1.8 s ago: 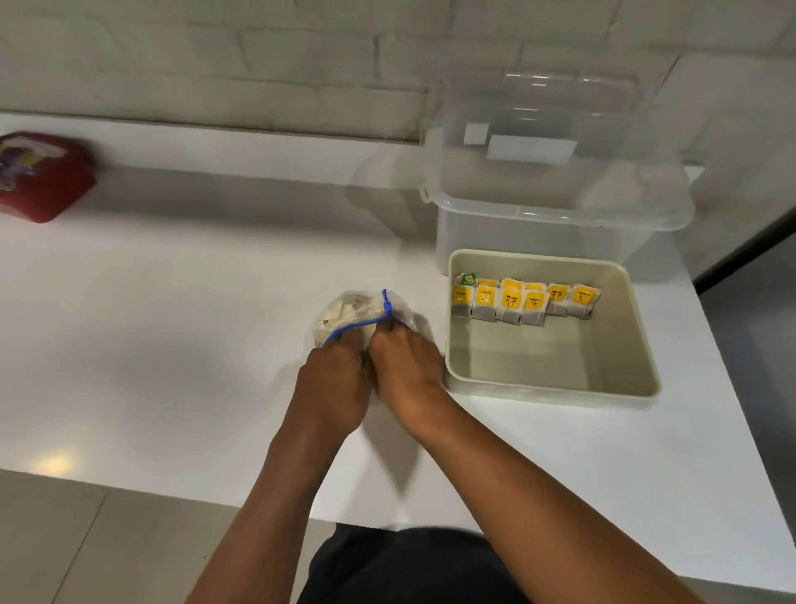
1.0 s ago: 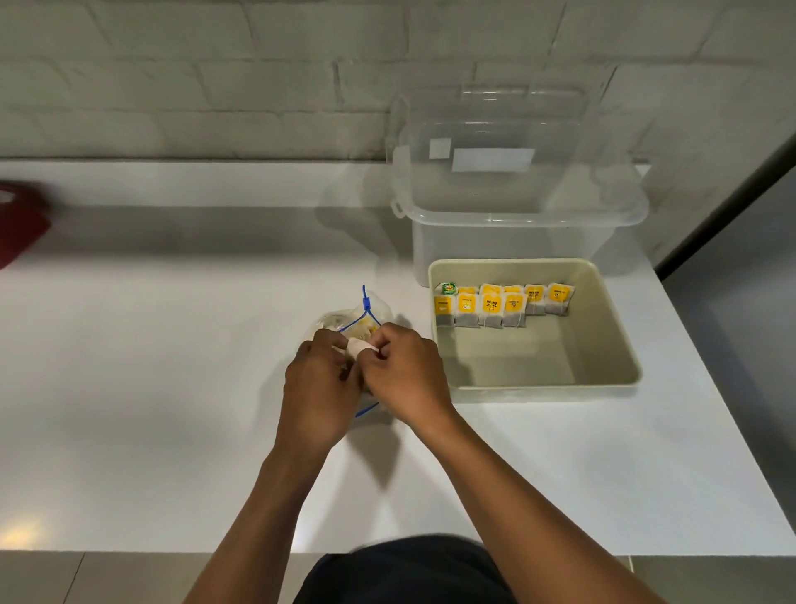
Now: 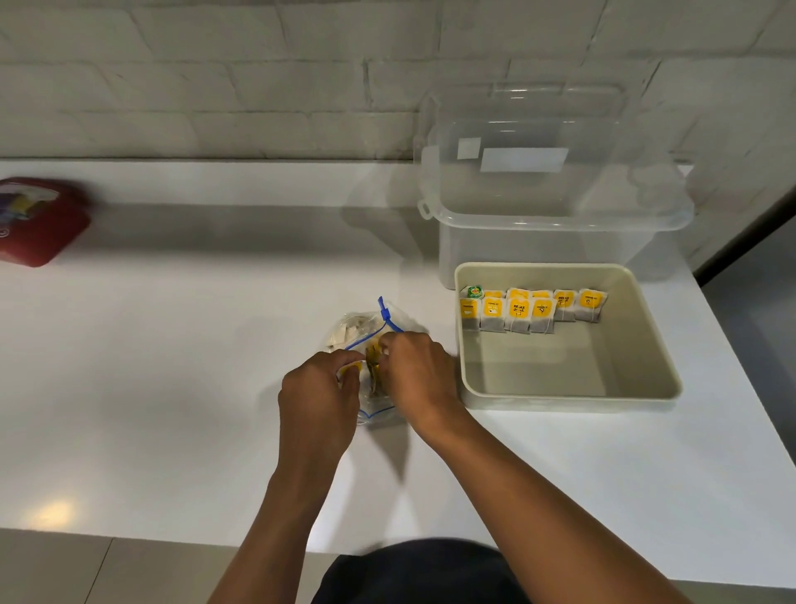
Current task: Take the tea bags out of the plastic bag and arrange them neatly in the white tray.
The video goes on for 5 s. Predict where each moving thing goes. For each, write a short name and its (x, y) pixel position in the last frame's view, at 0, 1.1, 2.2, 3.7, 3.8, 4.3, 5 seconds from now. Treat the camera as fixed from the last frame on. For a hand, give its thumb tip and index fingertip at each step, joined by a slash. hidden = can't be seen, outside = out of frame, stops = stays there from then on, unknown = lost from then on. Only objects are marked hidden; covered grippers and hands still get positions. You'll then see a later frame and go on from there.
tea bag with yellow tag: (358, 372) (360, 374) (360, 374) (491, 330) (518, 336) (540, 329) (526, 347)
tea bag with yellow tag: hidden (385, 343) (381, 356) (529, 314) (549, 308) (596, 304) (571, 317)
left hand: (350, 366)/(365, 352) (354, 371)/(366, 361) (356, 366)/(364, 355) (501, 316)/(515, 304) (526, 315)/(536, 303) (550, 322)/(558, 313) (537, 345)/(541, 335)
right hand: (393, 347)/(387, 351) (392, 341)/(394, 337) (385, 338)/(382, 341) (539, 309)/(531, 300) (557, 307)/(548, 294) (607, 300)/(607, 302) (589, 316)/(580, 312)

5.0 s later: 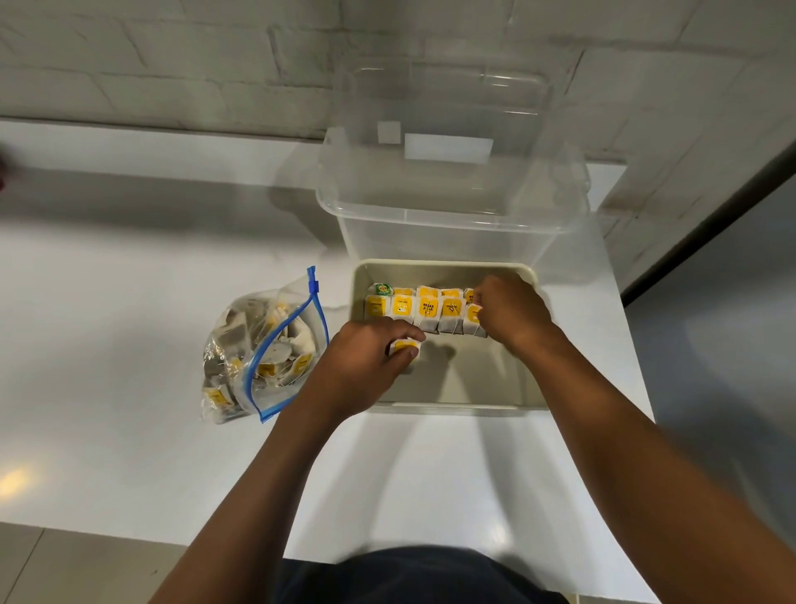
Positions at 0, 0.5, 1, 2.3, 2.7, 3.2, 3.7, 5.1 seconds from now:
tea bag with yellow tag: (404, 347) (400, 347) (405, 344) (498, 317) (492, 330) (496, 318) (500, 307) (500, 313)
left hand: (414, 346)/(423, 336) (410, 345)/(419, 336) (415, 342)/(422, 328) (450, 358)/(452, 324) (446, 358)/(451, 334) (446, 359)/(447, 335) (435, 356)/(440, 333) (382, 333)/(387, 323)
right hand: (491, 318)/(483, 313) (486, 306)/(480, 302) (485, 322)/(475, 314) (521, 307)/(516, 304) (498, 314)/(504, 300) (503, 307)/(507, 301) (496, 333)/(489, 327) (440, 335)/(440, 335)

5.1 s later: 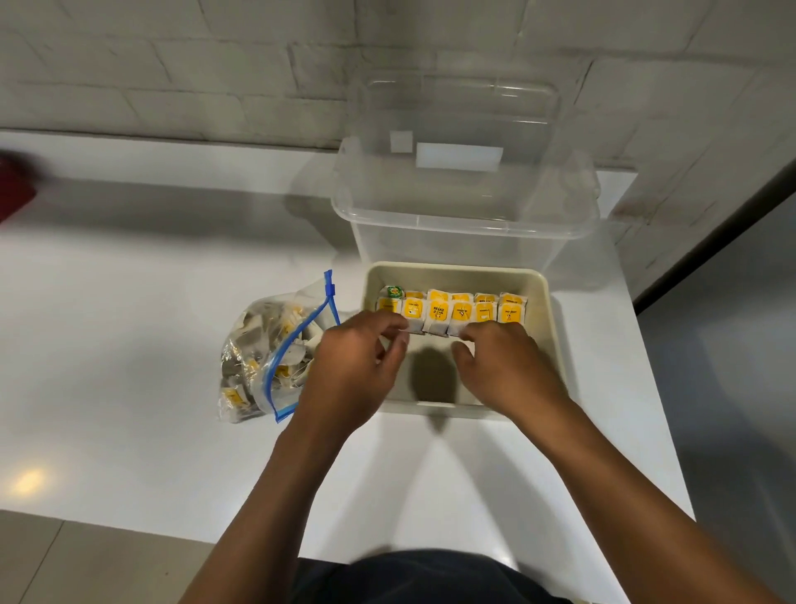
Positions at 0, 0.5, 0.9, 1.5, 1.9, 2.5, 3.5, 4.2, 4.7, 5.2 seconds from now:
clear plastic bag with blue zipper: (274, 354) (261, 343) (259, 344) (269, 346) (265, 348) (254, 350) stops
tea bag with yellow tag: hidden hidden hidden hidden (279, 380) (284, 354) (404, 346) (383, 326) (387, 336) (382, 329)
white tea bag: hidden hidden hidden (250, 363) (248, 367) (235, 342) (315, 359) (333, 371) stops
left hand: (393, 334)/(398, 325) (272, 383)/(285, 332) (240, 389)/(260, 354) (247, 356)/(252, 356) (239, 366)/(246, 360) (234, 342)/(235, 341) (320, 361)/(327, 354) (331, 369)/(336, 364) stops
right hand: (450, 337)/(450, 338) (294, 366)/(272, 344) (291, 378)/(283, 368) (300, 374)/(286, 357) (300, 378)/(288, 365) (288, 351)/(289, 327) (403, 342)/(401, 342) (390, 323)/(387, 321) (396, 326)/(388, 329) (390, 312)/(388, 311)

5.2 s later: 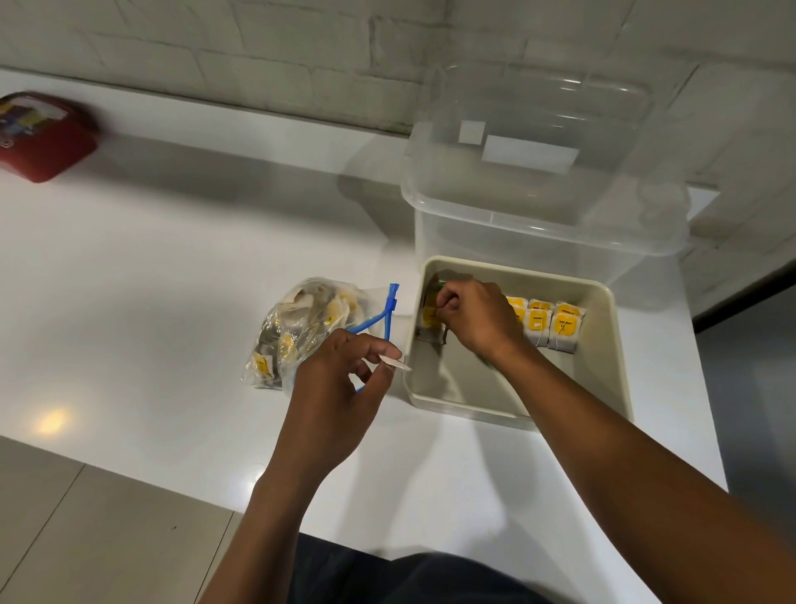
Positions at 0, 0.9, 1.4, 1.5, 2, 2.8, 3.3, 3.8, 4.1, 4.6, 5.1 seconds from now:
white tea bag: (394, 364) (393, 363) (404, 341) (419, 346) (455, 348) (461, 342) (456, 329) (455, 326) stops
left hand: (387, 363)/(398, 355) (386, 365)/(399, 357) (413, 351)/(411, 353) (423, 354)/(421, 351) (458, 348)/(457, 294) (420, 336)/(420, 318) (421, 342)/(424, 331) (420, 343)/(422, 334) (419, 344)/(421, 335) (422, 346)/(424, 336) (352, 359)/(365, 354)
right hand: (443, 308)/(439, 307) (440, 342)/(429, 337) (456, 317)/(441, 311) (458, 321)/(444, 307) (464, 348)/(463, 324) (466, 330)/(465, 329) (466, 314)/(468, 316) (464, 331)/(457, 340) (474, 344)/(482, 360) (445, 350)/(431, 355) (418, 330)/(403, 332)

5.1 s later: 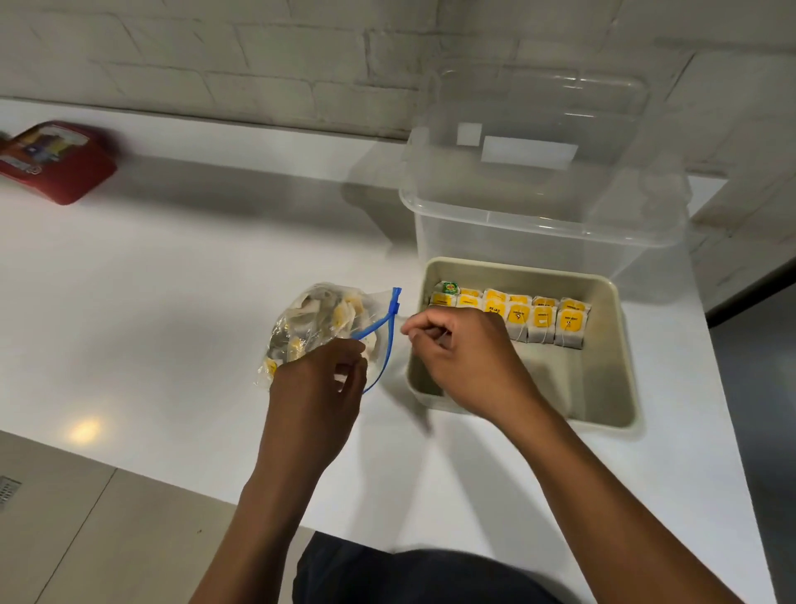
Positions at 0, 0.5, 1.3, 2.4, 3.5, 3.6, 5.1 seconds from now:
clear plastic bag with blue zipper: (330, 331) (300, 333) (292, 325) (312, 332) stops
white tea bag: hidden hidden hidden (329, 346) (500, 338) (500, 338) (492, 324)
tea bag with yellow TEA label: hidden hidden hidden (304, 342) (403, 374) (412, 367) (426, 342)
left hand: (354, 361)/(366, 356) (292, 383)/(314, 332) (293, 373)/(298, 311) (305, 349)/(312, 331) (398, 380)/(401, 354) (408, 376)/(409, 348) (419, 354)/(418, 334)
right hand: (416, 331)/(402, 333) (344, 351)/(336, 340) (329, 316)/(331, 317) (329, 336)/(322, 318) (506, 327)/(508, 324) (504, 332)/(506, 330) (496, 352)/(479, 350)

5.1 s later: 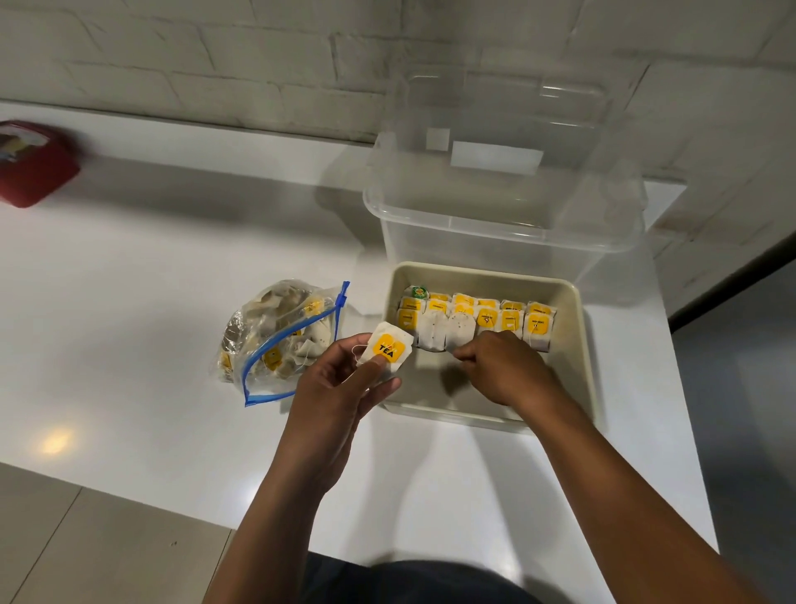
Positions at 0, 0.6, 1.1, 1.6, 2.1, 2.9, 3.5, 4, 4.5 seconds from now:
tea bag with yellow tag: hidden hidden hidden hidden (471, 331) (504, 362) (483, 339) stops
tea bag with yellow TEA label: (388, 347) (383, 353) (382, 354) (430, 342) (436, 361) (417, 364) stops
left hand: (381, 360)/(380, 340) (377, 365)/(376, 345) (375, 366)/(375, 345) (425, 355)/(423, 330) (431, 370)/(430, 333) (414, 372)/(418, 348) stops
right hand: (464, 356)/(448, 354) (446, 361)/(432, 362) (438, 360)/(424, 357) (455, 322)/(437, 325) (486, 322)/(476, 329) (516, 344)/(501, 355) (491, 326)/(481, 334) (487, 354)/(478, 358) (491, 363)/(480, 368)

